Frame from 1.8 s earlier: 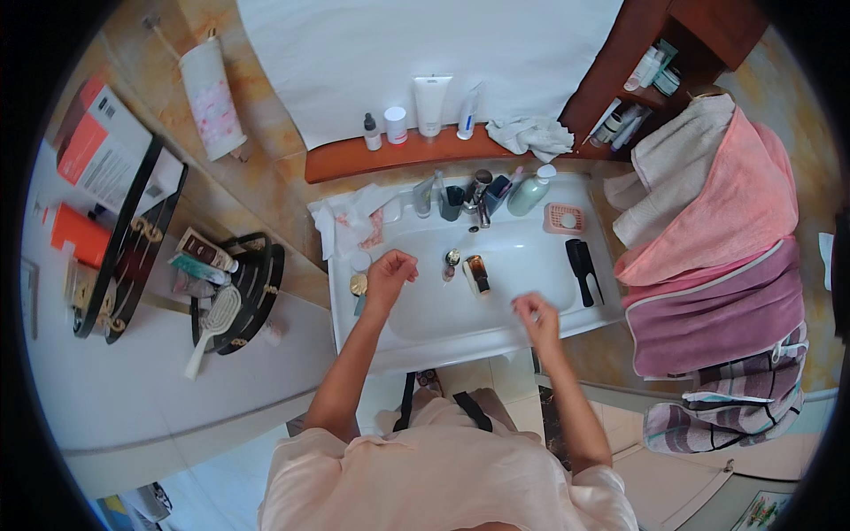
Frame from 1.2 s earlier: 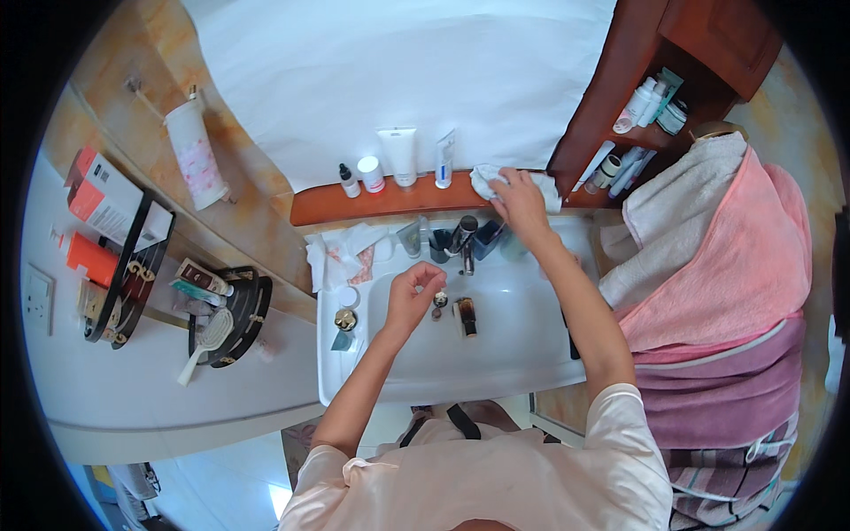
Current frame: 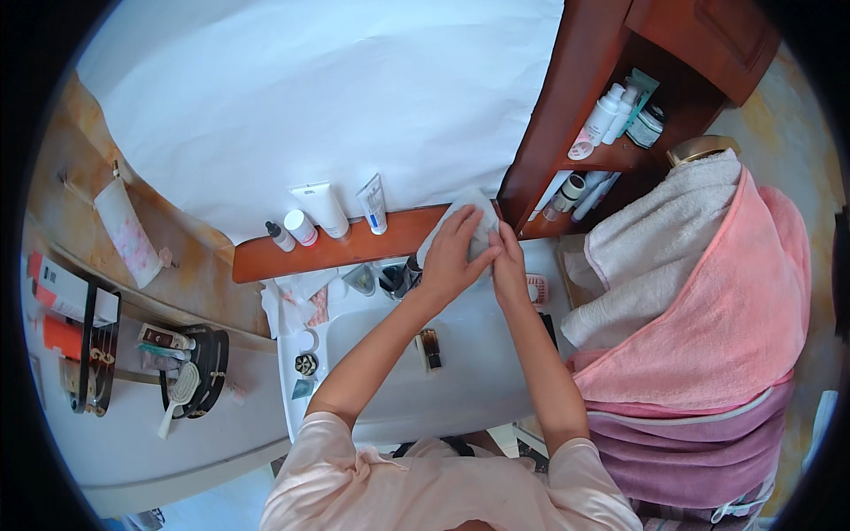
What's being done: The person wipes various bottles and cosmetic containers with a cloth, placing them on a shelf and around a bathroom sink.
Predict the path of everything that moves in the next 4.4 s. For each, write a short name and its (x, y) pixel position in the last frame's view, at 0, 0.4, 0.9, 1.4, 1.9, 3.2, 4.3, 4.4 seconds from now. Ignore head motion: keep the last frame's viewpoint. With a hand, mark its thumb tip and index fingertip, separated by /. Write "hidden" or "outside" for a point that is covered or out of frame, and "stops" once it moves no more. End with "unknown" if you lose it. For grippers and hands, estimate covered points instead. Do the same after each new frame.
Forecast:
light grey cloth: (462, 226) (466, 241) (460, 247) (459, 248) (459, 247) (496, 264) (486, 249) (484, 248)
left hand: (493, 252)/(480, 213) (488, 249)/(494, 226) (478, 252)/(486, 237) (478, 252)/(486, 240) (482, 255)/(488, 243) (427, 294)/(425, 275) (439, 224)/(451, 201) (437, 224)/(449, 201)
right hand: (492, 232)/(487, 217) (509, 320)/(507, 301) (492, 340)/(491, 322) (494, 356)/(491, 341) (495, 349)/(492, 335) (492, 262)/(495, 232) (479, 237)/(472, 215) (480, 236)/(473, 215)

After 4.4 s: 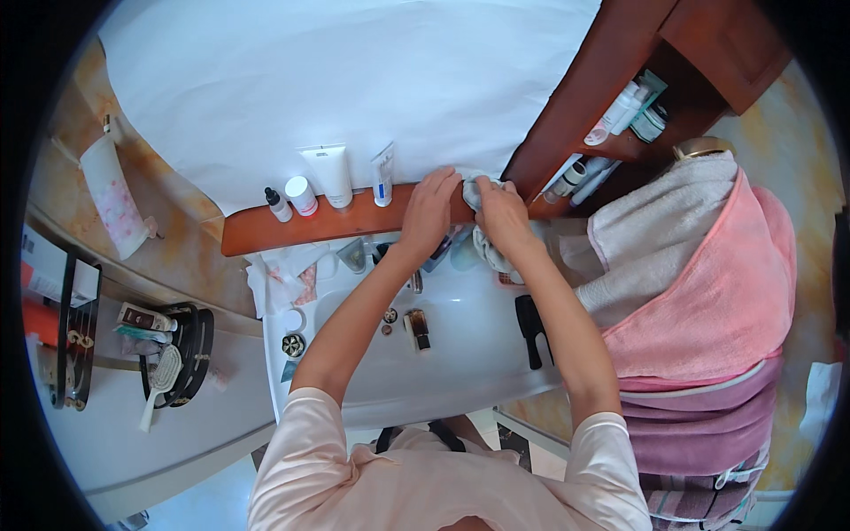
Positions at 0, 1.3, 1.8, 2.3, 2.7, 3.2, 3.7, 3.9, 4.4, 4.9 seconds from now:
light grey cloth: (487, 226) (495, 238) (466, 236) (478, 240) (495, 240) (499, 244) (497, 279) (501, 282) (487, 307) (496, 295)
white and blue toothpaste tube: (384, 174) (384, 174) (384, 174) (384, 174) (384, 174) (435, 183) (508, 168) stops
large white tube: (329, 174) (329, 174) (329, 174) (329, 174) (329, 174) (329, 174) (329, 174) (329, 174) (329, 174) (469, 166)
left hand: (443, 198)/(458, 175) (440, 203)/(453, 173) (430, 241)/(443, 217) (368, 275)/(358, 247) (398, 210)/(367, 184) (438, 197)/(424, 184) (499, 192)/(490, 170) (490, 194)/(478, 172) (355, 200)/(321, 182) (470, 196)/(451, 175)
right hand: (485, 213)/(478, 192) (491, 207)/(494, 196) (461, 230)/(457, 217) (481, 238)/(477, 211) (497, 239)/(496, 209) (504, 243)/(502, 215) (502, 272)/(495, 248) (508, 274)/(502, 251) (493, 298)/(484, 275) (506, 289)/(501, 262)

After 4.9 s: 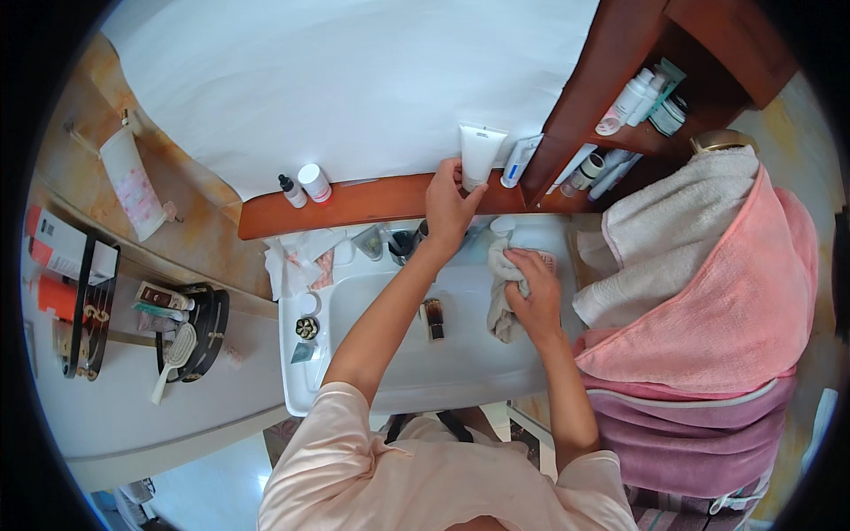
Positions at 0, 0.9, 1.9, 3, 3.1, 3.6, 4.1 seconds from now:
light grey cloth: (503, 287) (440, 273) (507, 280) (484, 273) (483, 271) (486, 288) (491, 341)
large white tube: (478, 155) (505, 150) stops
small white and pink jar: (315, 182) (315, 182) (488, 207) (468, 174) stops
small dropper bottle with black cap: (292, 191) (292, 191) (412, 188) (443, 177) (437, 178) (319, 186) (316, 181)
left hand: (483, 186)/(463, 165) (307, 198)/(281, 188) (420, 199)/(413, 180) (450, 188)/(443, 169) (447, 189)/(439, 170) (332, 192)/(320, 178) (320, 206)/(305, 189)
right hand: (514, 282)/(510, 254) (409, 226)/(423, 230) (481, 215)/(497, 203) (457, 220)/(461, 200) (460, 217)/(464, 196) (464, 240)/(464, 222) (493, 291)/(485, 293)

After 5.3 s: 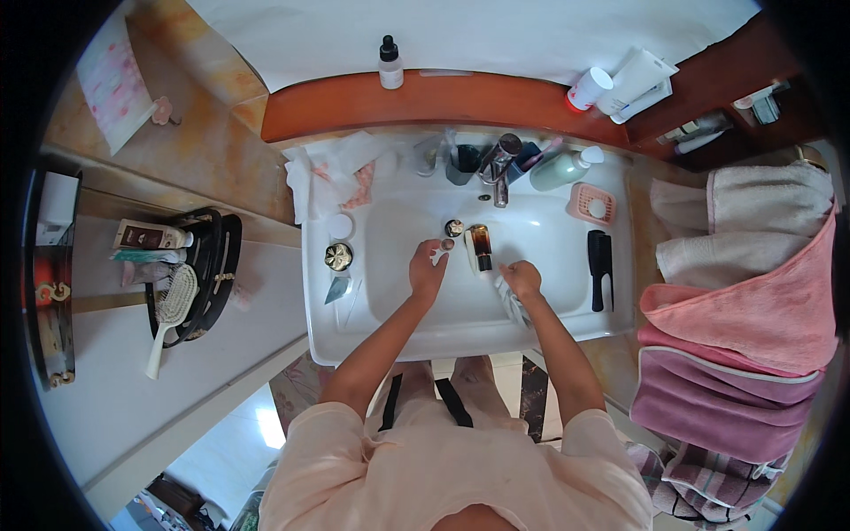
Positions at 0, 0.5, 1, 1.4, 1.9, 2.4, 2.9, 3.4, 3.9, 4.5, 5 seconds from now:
light grey cloth: (513, 303) (493, 296) (518, 288) (535, 287) (546, 266) (482, 146) (487, 103) (493, 125) (492, 153) (481, 147) (464, 286)
dark bottle with gold cap: (454, 230) (455, 230) (458, 227) (456, 221) (408, 225) (298, 97) (330, 52) (329, 55) (309, 53) stops
amber bottle with orange-topped cap: (481, 247) (481, 245) (502, 248) (512, 247) (507, 224) (416, 94) (431, 61) (424, 58) (423, 60) (427, 57) (434, 56)
left hand: (447, 256)/(439, 244) (462, 248)/(448, 220) (455, 231)/(452, 215) (450, 226)/(448, 212) (418, 218)/(397, 199) (339, 93)/(311, 76) (378, 60)/(345, 45) (372, 83)/(345, 60) (414, 108)/(395, 80) (412, 104)/(406, 75) (316, 253)/(314, 236)
right hand: (495, 270)/(508, 275) (478, 270)/(492, 272) (507, 253)/(516, 252) (515, 255)/(522, 248) (517, 228)/(527, 212) (441, 90)/(457, 75) (438, 45)/(461, 35) (447, 60)/(478, 42) (459, 91)/(469, 70) (454, 87)/(454, 70) (435, 251)/(433, 246)

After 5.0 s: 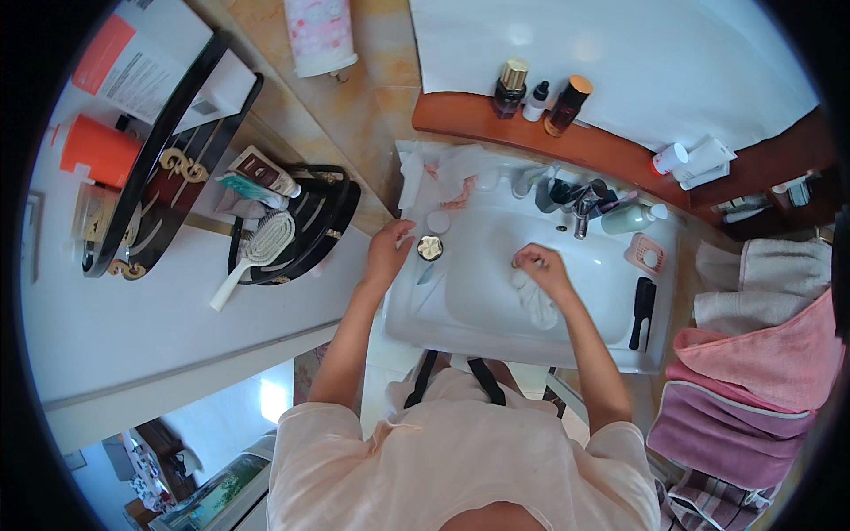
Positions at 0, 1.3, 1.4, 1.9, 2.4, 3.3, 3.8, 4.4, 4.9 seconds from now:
light grey cloth: (535, 297) (572, 196) (581, 190) (576, 197) (533, 196) (557, 180) (560, 173) (567, 257) (536, 314)
amber bottle with orange-topped cap: (567, 106) (567, 106) (566, 103) (558, 121) (465, 100) (500, 84) stops
teal tube: (426, 275) (426, 275) (426, 275) (426, 275) (426, 275) (426, 275) (426, 275) (426, 275) (441, 234)
left hand: (411, 239)/(413, 224) (551, 131)/(549, 94) (556, 128)/(555, 93) (557, 135)/(551, 103) (477, 108)/(466, 87) (509, 98)/(494, 79) (504, 94)/(485, 72) (427, 278)/(414, 248) (439, 239)/(433, 226)
right hand: (518, 262)/(516, 258) (568, 139)/(580, 116) (565, 126)/(576, 104) (555, 143)/(565, 123) (489, 135)/(503, 113) (540, 126)/(556, 119) (545, 122)/(561, 120) (546, 211)/(557, 200) (515, 272)/(524, 264)

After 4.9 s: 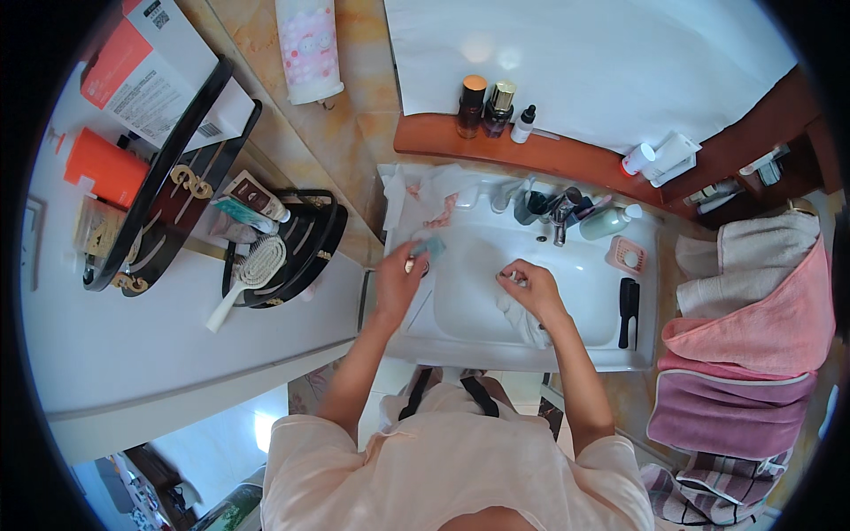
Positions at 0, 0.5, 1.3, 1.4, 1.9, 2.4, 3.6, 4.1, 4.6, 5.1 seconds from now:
light grey cloth: (523, 321) (533, 346) (527, 355) (525, 353) (529, 364) (537, 374) (538, 295) (507, 311) (446, 318) (469, 329)
teal tube: (428, 250) (439, 98) (448, 101) stops
dark jar with gold lid: (413, 265) (413, 265) (417, 267) (419, 265) (466, 232) (554, 146) stops
small brown bottle: (504, 275) (504, 275) (504, 275) (504, 275) (504, 275) (504, 275) (505, 278) (470, 282) (303, 248) (214, 279)
left hand: (425, 255)/(419, 243) (441, 101)/(427, 93) (422, 277)/(413, 253) (423, 278)/(414, 253) (471, 249)/(463, 216) (550, 164)/(554, 133) (463, 324)/(463, 311) (464, 295)/(460, 269) (322, 253)/(300, 238) (237, 288)/(199, 265)
right hand: (501, 283)/(508, 275) (517, 312)/(525, 307) (511, 317)/(517, 313) (510, 316)/(516, 312) (517, 326)/(522, 322) (528, 335)/(534, 333) (503, 281)/(510, 279) (474, 288)/(479, 277) (403, 305)/(413, 287) (433, 306)/(440, 293)

